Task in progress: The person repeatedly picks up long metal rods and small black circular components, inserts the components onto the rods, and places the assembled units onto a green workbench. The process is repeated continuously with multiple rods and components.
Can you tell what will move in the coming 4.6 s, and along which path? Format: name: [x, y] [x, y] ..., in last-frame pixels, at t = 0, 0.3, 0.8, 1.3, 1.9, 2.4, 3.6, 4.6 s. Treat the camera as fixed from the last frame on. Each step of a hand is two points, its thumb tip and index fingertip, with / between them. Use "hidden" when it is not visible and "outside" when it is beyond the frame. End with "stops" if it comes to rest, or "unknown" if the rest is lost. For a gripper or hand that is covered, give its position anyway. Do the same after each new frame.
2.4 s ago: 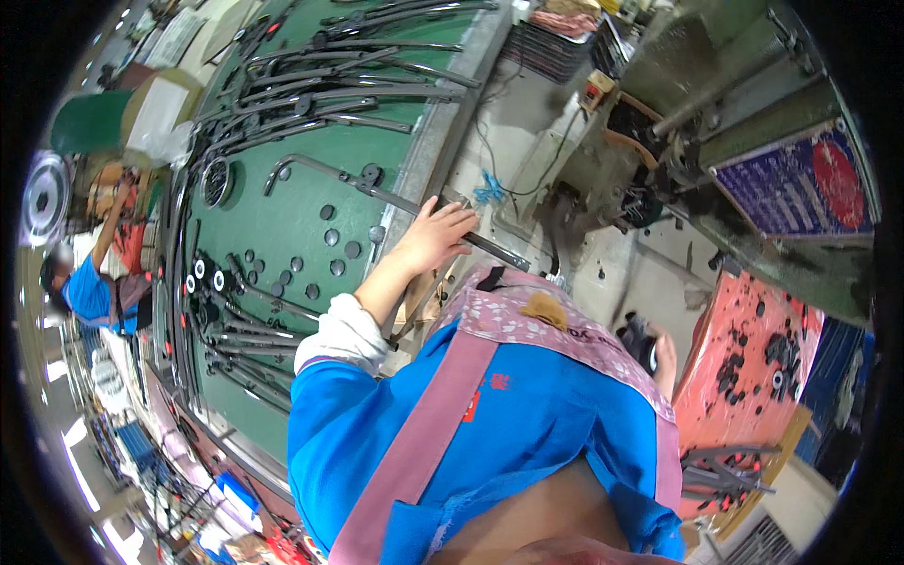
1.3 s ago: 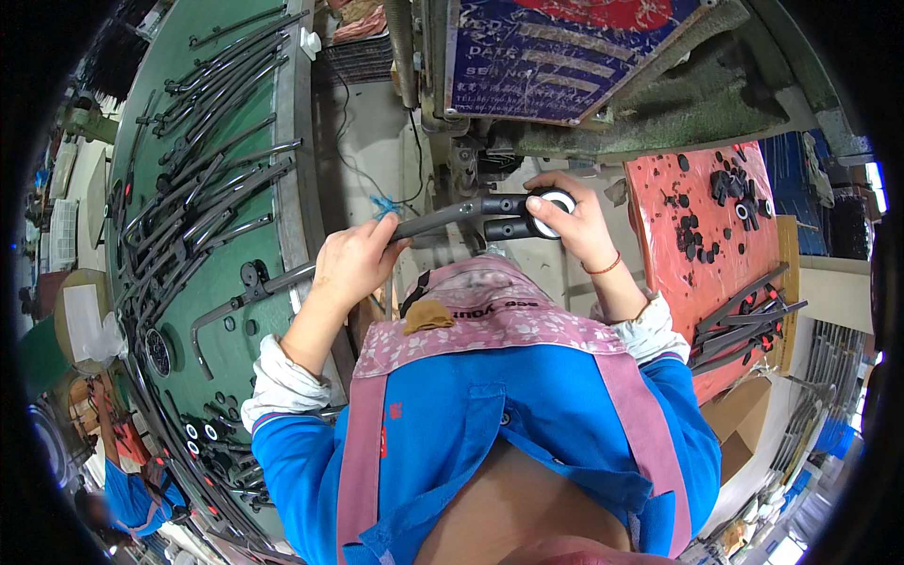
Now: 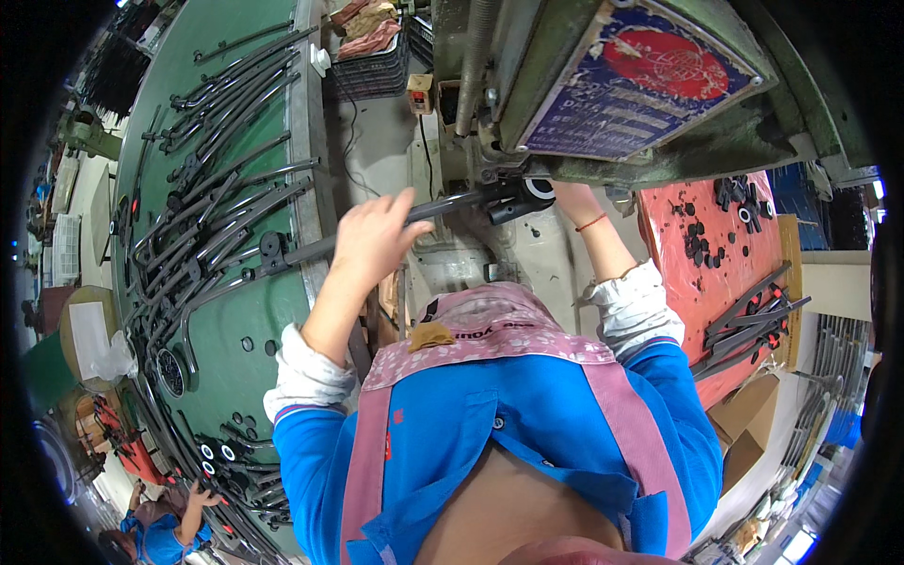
long L-bent metal rod with black bracket: [343, 242] [331, 238] [325, 236] [335, 306] [366, 341] [364, 332] [360, 343] [335, 312]
black hinge joint with white ring: [527, 195] [526, 190] [532, 185] [536, 245] [541, 244] [541, 239] [543, 258] [494, 276]
left hand: [420, 225]/[405, 200] [395, 232]/[387, 206] [396, 229]/[389, 205] [410, 295]/[404, 269] [443, 317]/[430, 297] [436, 311]/[426, 288] [434, 323]/[425, 298] [346, 437]/[344, 423]
right hand: [540, 167]/[531, 145] [544, 175]/[537, 156] [556, 173]/[545, 158] [541, 136]/[539, 135] [477, 98]/[479, 94] [525, 158]/[524, 163] [524, 134]/[522, 129] [493, 253]/[489, 255]

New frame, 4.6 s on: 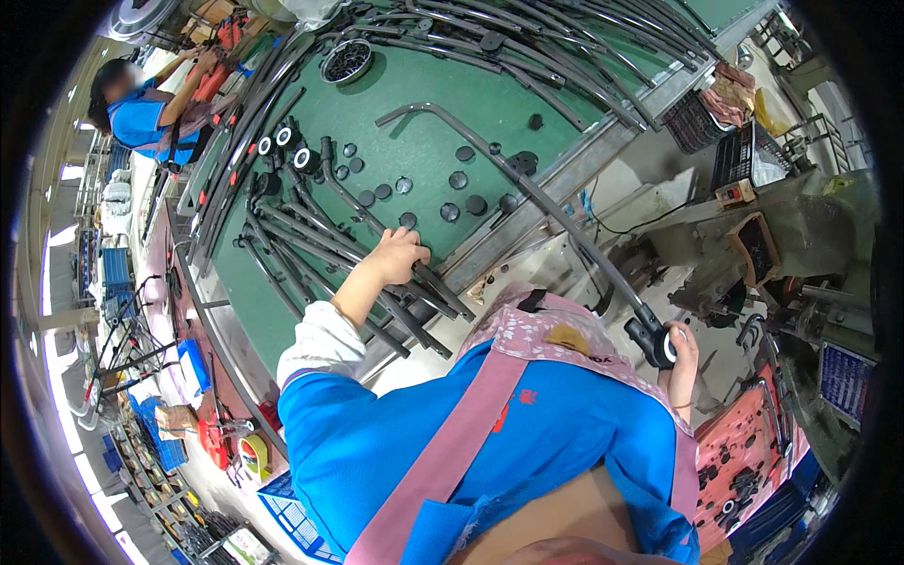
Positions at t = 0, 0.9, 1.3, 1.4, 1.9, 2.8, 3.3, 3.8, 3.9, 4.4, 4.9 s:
long L-bent metal rod with black bracket: [548, 206] [575, 200] [573, 195] [572, 196] [564, 202] [665, 172] [652, 173] [643, 161] [616, 149] [622, 160] [610, 215]
black hinge joint with white ring: [655, 339] [673, 324] [671, 322] [672, 324] [666, 333] [747, 341] [731, 321] [728, 312] [725, 310] [723, 314] [728, 361]
shorter curved metal rod with black end fitting: [395, 251] [527, 231] [536, 233] [534, 232] [536, 238] [664, 214] [653, 207] [629, 192] [601, 171] [607, 182] [599, 246]
left hand: [409, 271]/[422, 262] [553, 256]/[563, 241] [556, 258]/[565, 244] [556, 260]/[566, 246] [562, 281]/[578, 261] [672, 247]/[679, 227] [661, 234]/[667, 216] [626, 187]/[661, 174] [621, 187]/[654, 177] [625, 192]/[656, 180] [604, 242]/[644, 227]
right hand: [675, 330]/[669, 326] [689, 309]/[683, 303] [688, 311]/[681, 304] [689, 312]/[681, 305] [679, 327]/[674, 314] [762, 337]/[768, 330] [745, 309]/[752, 300] [737, 323]/[739, 315] [732, 337]/[735, 329] [742, 324]/[747, 312] [745, 351]/[741, 340]

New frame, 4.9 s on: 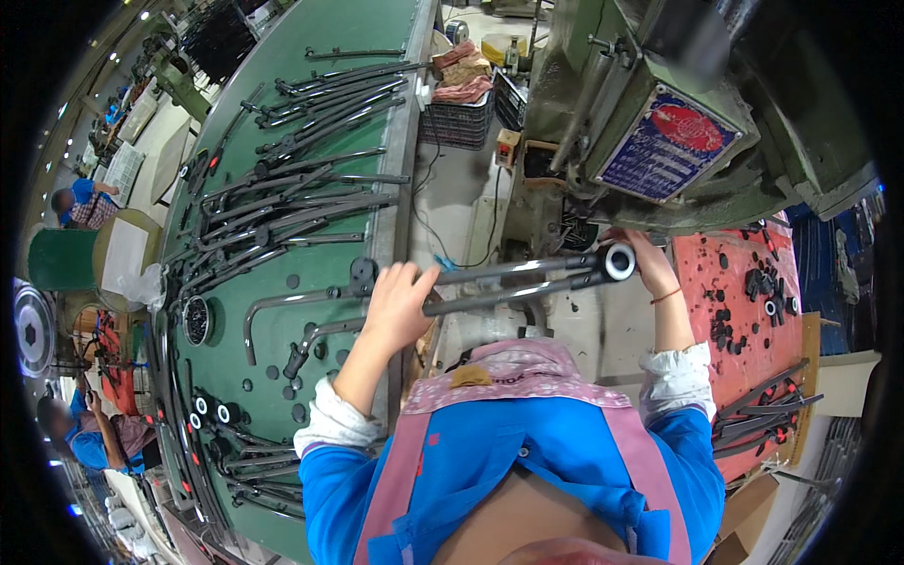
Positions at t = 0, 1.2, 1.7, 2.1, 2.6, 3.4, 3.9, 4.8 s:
long L-bent metal rod with black bracket: [417, 282] [451, 335] [438, 332] [450, 317] [447, 312] [516, 315] [552, 337] [607, 366]
black hinge joint with white ring: [610, 264] hidden [619, 318] [618, 324] [612, 339] [679, 343] [685, 336] [714, 364]
shorter curved metal rod with black end fitting: [431, 309] [446, 359] [431, 360] [465, 347] [456, 341] [522, 346] [573, 357] [615, 386]
left hand: [429, 305]/[439, 268] [478, 356]/[487, 327] [464, 358]/[474, 327] [452, 344]/[471, 312] [448, 337]/[471, 308] [482, 345]/[481, 285] [510, 351]/[507, 332] [571, 396]/[577, 369]
right hand: [623, 236]/[613, 233] [550, 160]/[550, 155] [581, 177]/[582, 174] [589, 223]/[584, 224] [567, 233]/[560, 230] [596, 352]/[593, 328] [721, 394]/[726, 387] [690, 328]/[683, 307]

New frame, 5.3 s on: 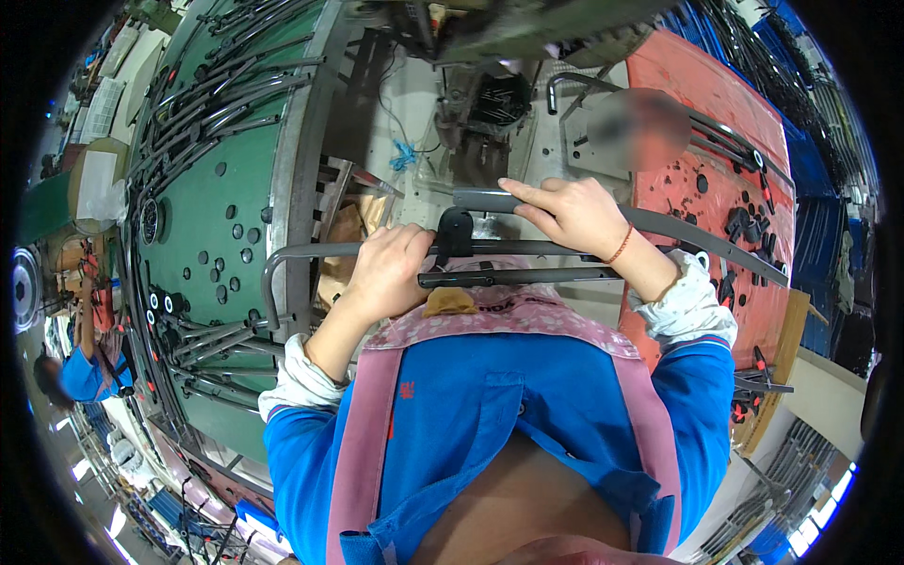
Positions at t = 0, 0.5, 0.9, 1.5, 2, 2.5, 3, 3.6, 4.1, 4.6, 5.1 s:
long L-bent metal rod with black bracket: [473, 247] [403, 210] [426, 182] [457, 124] [463, 125] [457, 125] [460, 123] [447, 110] [485, 219] [504, 238] [512, 233]
black hinge joint with white ring: hidden hidden hidden hidden hidden [651, 207] [658, 220] [677, 251] [661, 298] [662, 292] [666, 290]
shorter curved metal rod with black end fitting: [480, 278] [407, 241] [427, 212] [458, 175] [461, 180] [451, 180] [458, 158] [446, 153] [491, 254] [503, 266] [511, 264]
flat curved dark grey bar: [629, 218] [543, 195] [563, 164] [633, 136] [618, 142] [604, 160] [601, 153] [648, 189] [646, 262] [623, 255] [621, 246]
small round black cap: hidden hidden hidden hidden hidden hidden hidden hidden hidden [687, 221] [531, 212]
left hand: [427, 273]/[429, 240] [370, 217]/[372, 178] [402, 160]/[404, 147] [428, 84]/[425, 87] [442, 90]/[435, 99] [405, 162]/[415, 84] [390, 135]/[418, 88] [383, 138]/[406, 82] [424, 238]/[450, 199] [439, 261]/[463, 218] [454, 245]/[477, 213]
right hand: [521, 218]/[505, 189] [446, 201]/[434, 176] [467, 172]/[453, 148] [515, 126]/[509, 99] [505, 119]/[508, 103] [538, 166]/[512, 109] [533, 167]/[508, 104] [529, 167]/[499, 102] [548, 244]/[541, 204] [684, 225]/[687, 220] [543, 218]/[542, 203]

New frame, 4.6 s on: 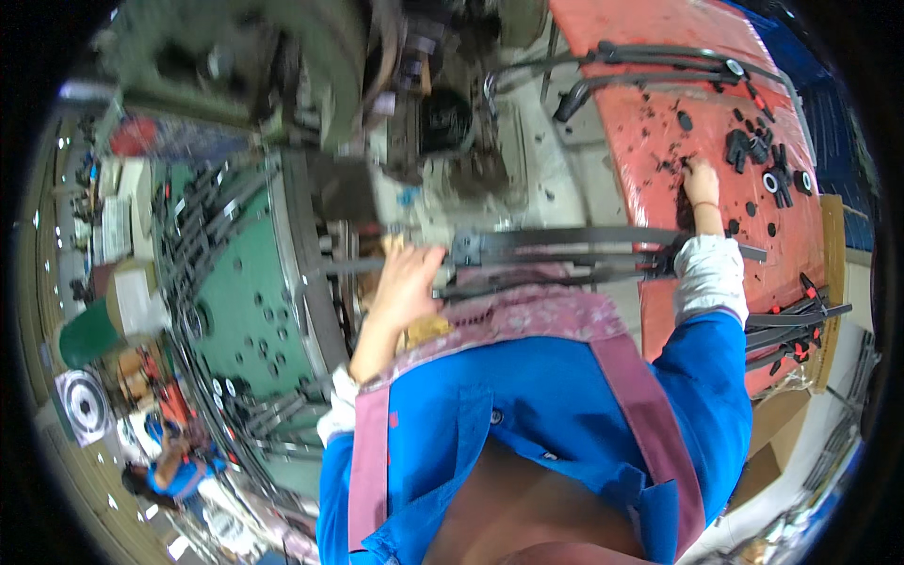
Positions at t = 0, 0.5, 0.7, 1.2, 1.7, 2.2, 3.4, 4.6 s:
long L-bent metal rod with black bracket: [487, 258] [489, 254] [490, 252] [492, 247] [496, 257] [501, 243] [610, 68] hidden
black hinge joint with white ring: [667, 261] [661, 264] [654, 266] [650, 265] [653, 262] [691, 253] [751, 115] hidden
shorter curved metal rod with black end fitting: [494, 285] [497, 284] [491, 282] [488, 275] [491, 277] [509, 266] hidden hidden
flat curved dark grey bar: [614, 234] [601, 231] [595, 232] [593, 228] [598, 233] [640, 220] hidden hidden
small round black cap: [688, 164] [497, 230] [474, 233] [477, 228] [481, 236] [485, 223] hidden hidden
left hand: [434, 299]/[441, 254] [441, 281]/[450, 247] [440, 277]/[451, 248] [444, 271]/[452, 241] [446, 277]/[454, 246] [448, 260]/[456, 238] [387, 287]/[375, 275] [250, 226]/[239, 211]
right hand: [686, 169]/[688, 162] [510, 232]/[505, 217] [488, 232]/[483, 218] [484, 224]/[488, 213] [487, 227]/[496, 224] [584, 271]/[557, 208] [518, 44]/[509, 35] [467, 43]/[475, 36]

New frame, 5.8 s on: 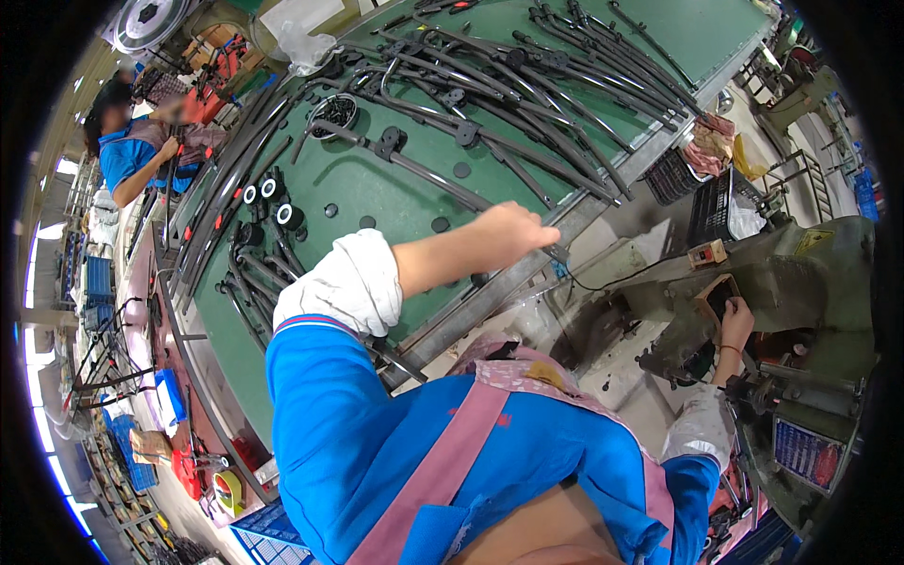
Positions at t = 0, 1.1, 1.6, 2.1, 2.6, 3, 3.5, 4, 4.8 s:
long L-bent metal rod with black bracket: [431, 177] [498, 247] [489, 247] [460, 234] [464, 232] [507, 252] [517, 273] [524, 311] [596, 421]
black hinge joint with white ring: [723, 529] [723, 529] [723, 529] [723, 529] [723, 529] [723, 529] [723, 529] [723, 529] [699, 540]
left hand: [525, 242]/[540, 239] [570, 310]/[579, 293] [556, 316]/[569, 301] [566, 326]/[574, 309] [569, 316]/[577, 300] [598, 325]/[606, 309] [563, 311]/[577, 302] [574, 349]/[584, 336] [606, 441]/[616, 425]
right hand: [730, 301]/[731, 301] [707, 357]/[716, 350] [728, 401]/[735, 397] [724, 307]/[727, 312] [724, 357]/[724, 352] [706, 388]/[705, 378] [671, 377]/[675, 376] [693, 481]/[691, 481] [694, 526]/[698, 530]

